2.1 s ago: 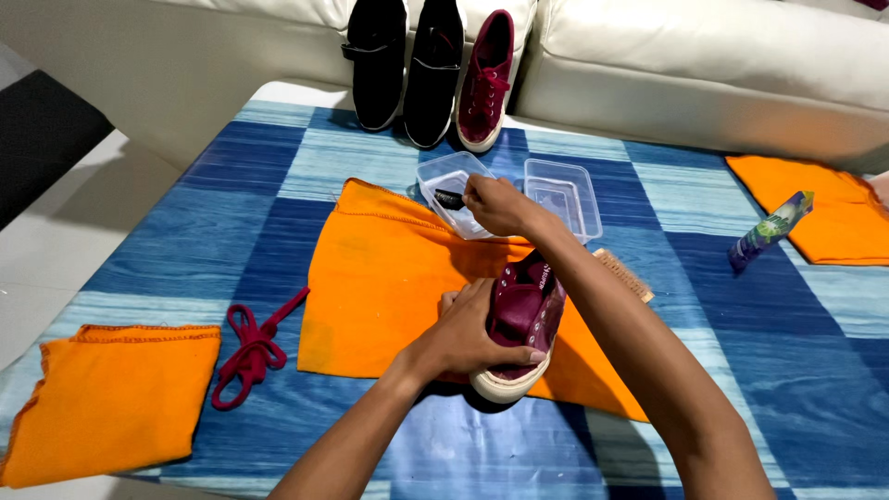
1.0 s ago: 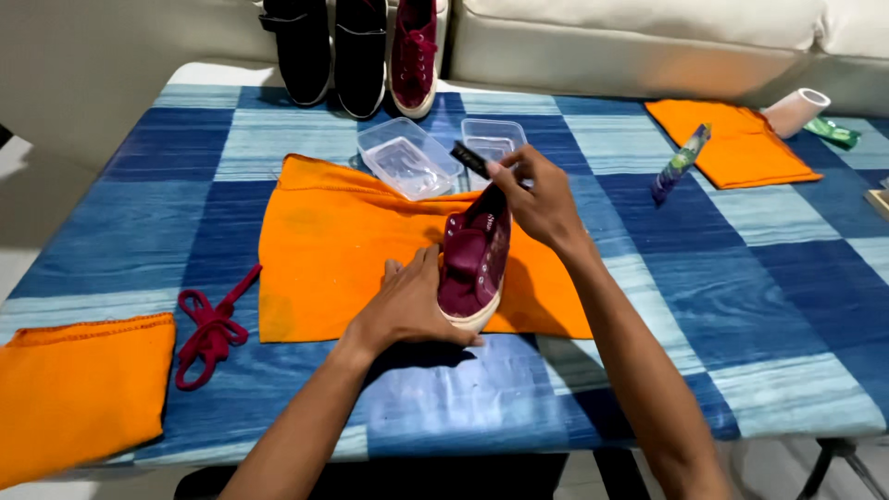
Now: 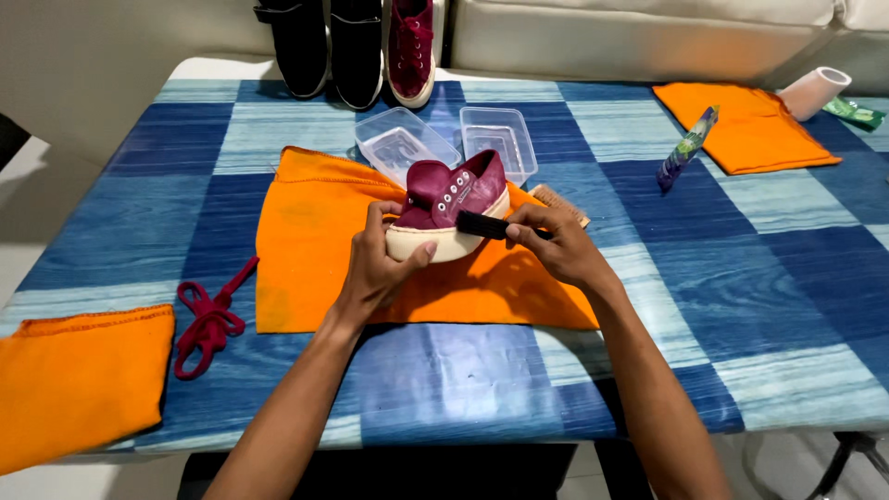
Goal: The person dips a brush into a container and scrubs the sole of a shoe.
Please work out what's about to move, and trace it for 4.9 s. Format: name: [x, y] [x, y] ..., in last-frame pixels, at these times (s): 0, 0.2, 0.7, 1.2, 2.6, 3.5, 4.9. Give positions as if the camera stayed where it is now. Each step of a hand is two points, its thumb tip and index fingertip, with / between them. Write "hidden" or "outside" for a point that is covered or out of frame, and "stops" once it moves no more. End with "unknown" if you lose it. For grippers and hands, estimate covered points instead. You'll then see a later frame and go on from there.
black scrubbing brush: [486, 226] [508, 206] [504, 207] [486, 230] [496, 222] stops
left hand: [433, 248]/[402, 212] [425, 240]/[398, 207] [410, 209]/[409, 212] [415, 213]/[402, 215] [433, 229]/[413, 214] stops
right hand: [506, 221]/[501, 232] [528, 207]/[519, 224] [511, 222]/[514, 190] [484, 241]/[488, 223] stops

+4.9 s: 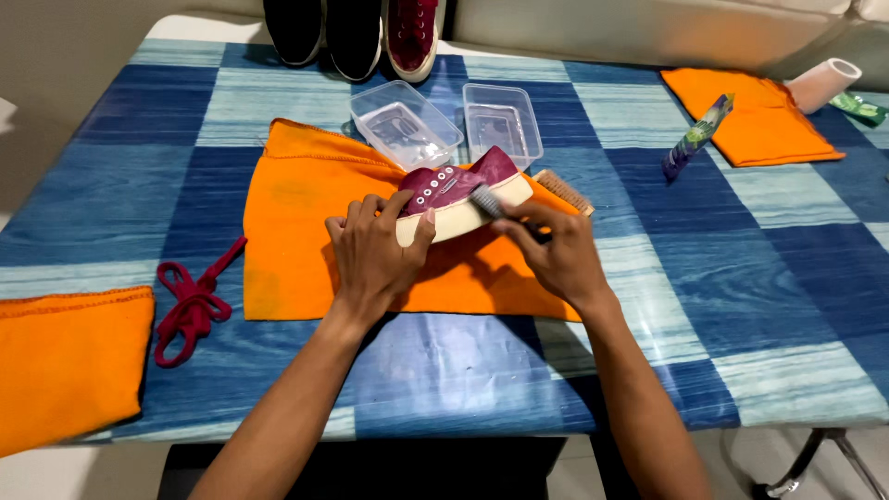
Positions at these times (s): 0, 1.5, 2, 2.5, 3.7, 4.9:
black scrubbing brush: [496, 207] [479, 219] [491, 214] [508, 206] [483, 227] [496, 218]
right hand: [492, 224]/[498, 211] [484, 230]/[486, 215] [489, 227]/[491, 213] [505, 219]/[505, 204] [482, 241]/[482, 225] [506, 250]/[499, 221]

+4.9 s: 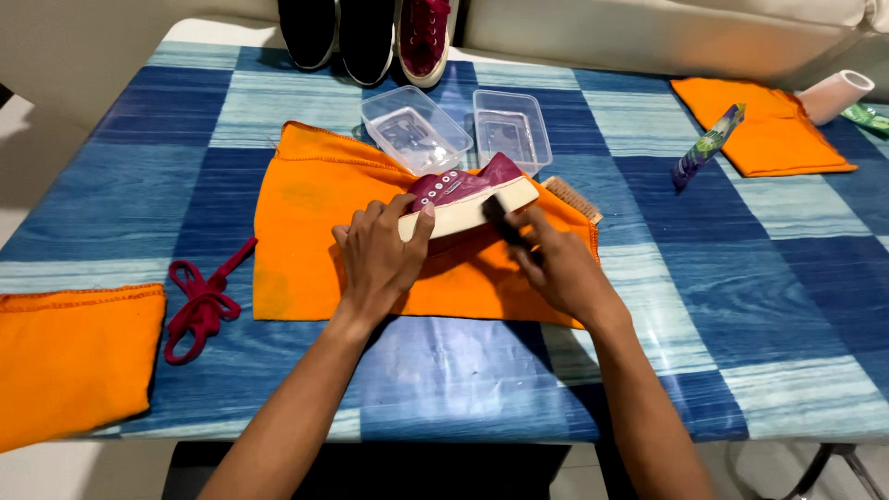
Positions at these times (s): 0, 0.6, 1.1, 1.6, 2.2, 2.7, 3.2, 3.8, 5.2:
black scrubbing brush: [506, 224] [510, 218] [508, 218] [498, 221] [505, 219] [507, 227] [495, 223] [491, 234] [495, 227]
left hand: [433, 208]/[415, 204] [433, 208]/[416, 204] [434, 208]/[416, 204] [431, 211]/[416, 203] [439, 221]/[420, 204] [438, 219]/[420, 205] [441, 220]/[421, 204] [452, 221]/[424, 205] [441, 219]/[420, 205]
right hand: [515, 255]/[509, 226] [518, 249]/[514, 223] [518, 244]/[509, 219] [505, 246]/[497, 220] [506, 252]/[486, 240] [499, 243]/[495, 202] [497, 235]/[491, 208] [487, 244]/[479, 213] [488, 240]/[485, 202]

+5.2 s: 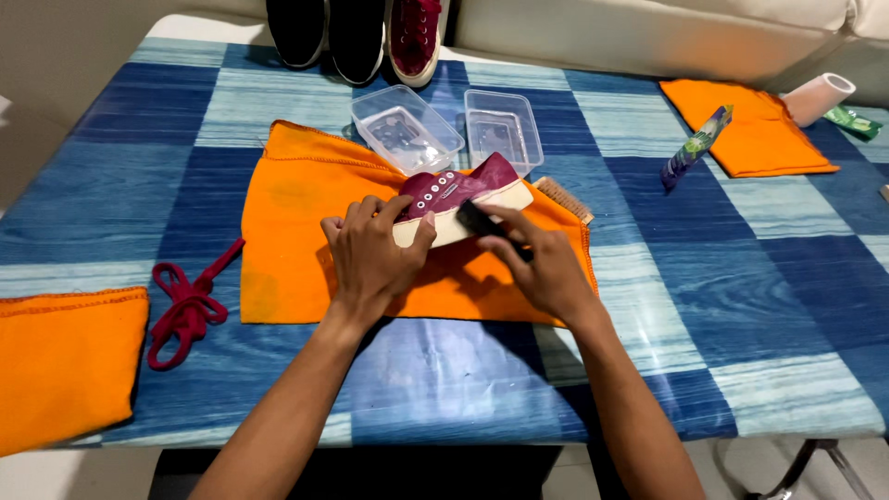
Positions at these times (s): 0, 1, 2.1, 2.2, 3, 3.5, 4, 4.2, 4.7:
black scrubbing brush: [486, 226] [495, 223] [479, 233] [485, 225] [487, 232] [484, 231] [491, 231] [506, 221] [505, 219]
left hand: [433, 219]/[411, 204] [435, 222]/[414, 205] [441, 224]/[416, 205] [442, 228]/[416, 207] [453, 246]/[427, 212] [453, 244]/[427, 212] [445, 241]/[429, 214] [444, 242]/[428, 213] [463, 256]/[426, 210]
right hand: [479, 240]/[476, 202] [497, 238]/[488, 204] [493, 242]/[479, 227] [501, 234]/[488, 220] [502, 235]/[489, 230] [503, 231]/[484, 229] [514, 230]/[494, 226] [523, 225]/[509, 219] [521, 226]/[507, 220]

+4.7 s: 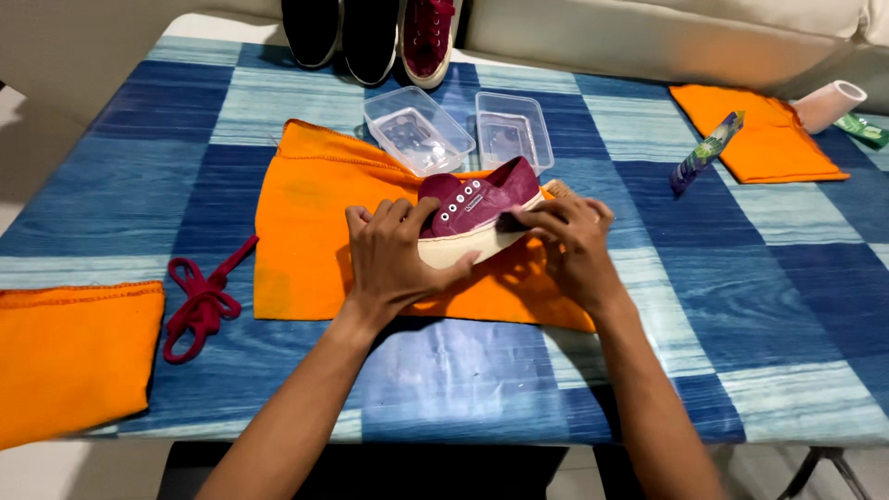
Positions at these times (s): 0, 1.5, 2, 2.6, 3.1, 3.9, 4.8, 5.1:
maroon sneaker without laces: [474, 210] [458, 202] stops
black scrubbing brush: [515, 221] [495, 220] [497, 218] [497, 218] [517, 213] [478, 228] [493, 219] [493, 215]
left hand: [475, 257]/[438, 210] [450, 249]/[440, 200] [451, 247]/[438, 199] [448, 250]/[438, 198] [453, 249]/[439, 199] [444, 245]/[438, 193] stops
right hand: [531, 229]/[518, 222] [516, 228]/[497, 221] [517, 222]/[499, 215] [520, 219]/[504, 216] [539, 215]/[520, 210] [501, 236]/[473, 229] [510, 227]/[502, 222] [511, 224]/[498, 215]

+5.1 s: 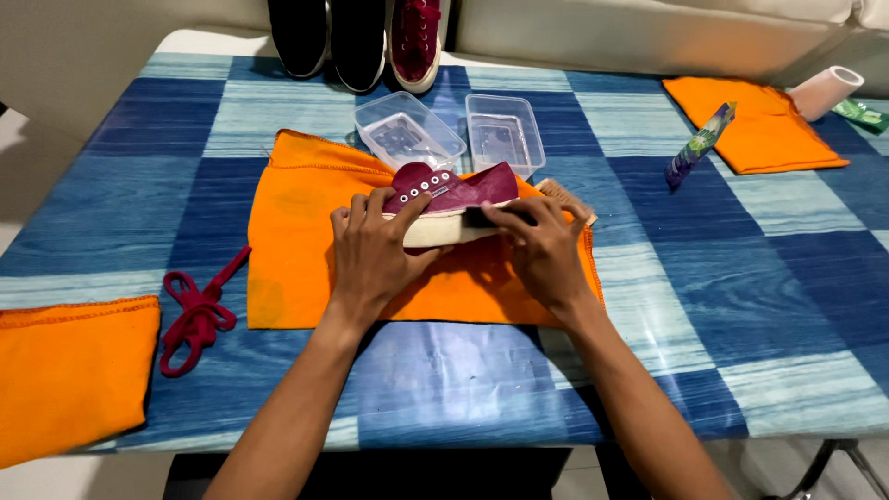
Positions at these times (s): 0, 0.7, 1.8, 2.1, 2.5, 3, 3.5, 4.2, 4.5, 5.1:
black scrubbing brush: [485, 217] [460, 238] [484, 220] [497, 218] [504, 219] [474, 245] [480, 239] [484, 229] [498, 216] [449, 233]
right hand: [503, 224]/[490, 217] [475, 245]/[466, 240] [498, 232]/[495, 227] [513, 226]/[511, 221] [519, 229]/[513, 222] [488, 248]/[481, 240] [496, 240]/[491, 231] [497, 241]/[494, 222] [506, 229]/[500, 215] [453, 250]/[457, 238]

